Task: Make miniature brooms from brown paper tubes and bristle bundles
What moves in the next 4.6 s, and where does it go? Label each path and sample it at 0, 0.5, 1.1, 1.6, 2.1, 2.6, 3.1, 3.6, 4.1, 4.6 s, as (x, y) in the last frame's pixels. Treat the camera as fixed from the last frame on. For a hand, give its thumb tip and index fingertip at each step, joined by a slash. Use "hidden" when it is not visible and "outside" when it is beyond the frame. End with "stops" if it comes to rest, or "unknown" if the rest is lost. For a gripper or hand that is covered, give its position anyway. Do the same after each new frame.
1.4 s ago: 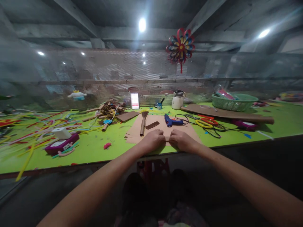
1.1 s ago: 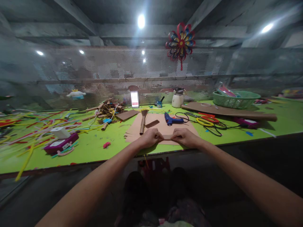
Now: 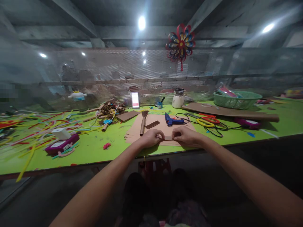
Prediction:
right hand: (174, 139)/(173, 140) (172, 140)/(169, 140) (174, 141)/(169, 143) (175, 142)/(175, 145) (173, 139)/(174, 142) (174, 135)/(174, 139) (170, 138)/(169, 140) (172, 138)/(171, 141) (173, 140)/(174, 142) (170, 143)/(173, 144)

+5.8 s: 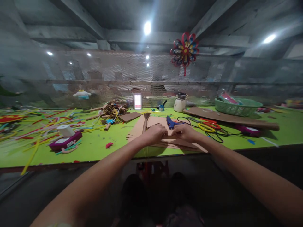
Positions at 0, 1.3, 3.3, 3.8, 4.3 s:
right hand: (174, 135)/(172, 138) (177, 141)/(177, 143) unknown

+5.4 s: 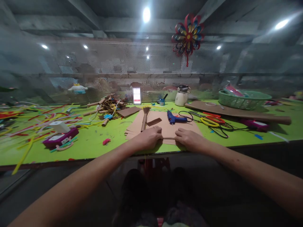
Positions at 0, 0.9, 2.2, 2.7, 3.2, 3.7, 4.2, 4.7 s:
folded brown paper strip: (169, 139) (172, 137) (172, 149) (179, 152) (179, 154) (176, 163) (165, 156) (148, 148)
scissors with yellow and red handles: (210, 119) (210, 119) (210, 119) (210, 119) (210, 119) (210, 119) (207, 119) (203, 117)
left hand: (161, 139)/(161, 142) (172, 139)/(170, 145) (164, 162)/(166, 165) (168, 168)/(172, 171) (171, 170)/(172, 176) (179, 158)/(179, 159) (166, 153)/(165, 153) (150, 146)/(149, 144)
right hand: (178, 140)/(179, 143) (177, 138)/(174, 132) (182, 137)/(174, 140) (191, 141)/(182, 139) (189, 147)/(180, 138) (176, 140)/(171, 135) (211, 123)/(209, 122) (205, 118)/(205, 115)

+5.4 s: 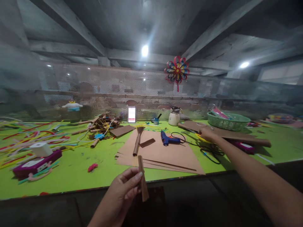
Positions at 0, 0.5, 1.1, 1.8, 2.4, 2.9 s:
folded brown paper strip: (143, 178) (144, 153) (145, 162) (141, 164) (140, 164) (141, 167)
scissors with yellow and red handles: (198, 134) (203, 183) (177, 206) (175, 207) (176, 211) (176, 214)
left hand: (144, 174)/(144, 174) (145, 153)/(143, 147) (145, 162)/(143, 157) (142, 167)/(140, 161) (142, 168)/(140, 162) (141, 170)/(140, 164)
right hand: (196, 135)/(197, 133) (201, 187)/(198, 167) (176, 225)/(175, 196) (175, 226)/(174, 195) outside/(174, 198) outside/(176, 199)

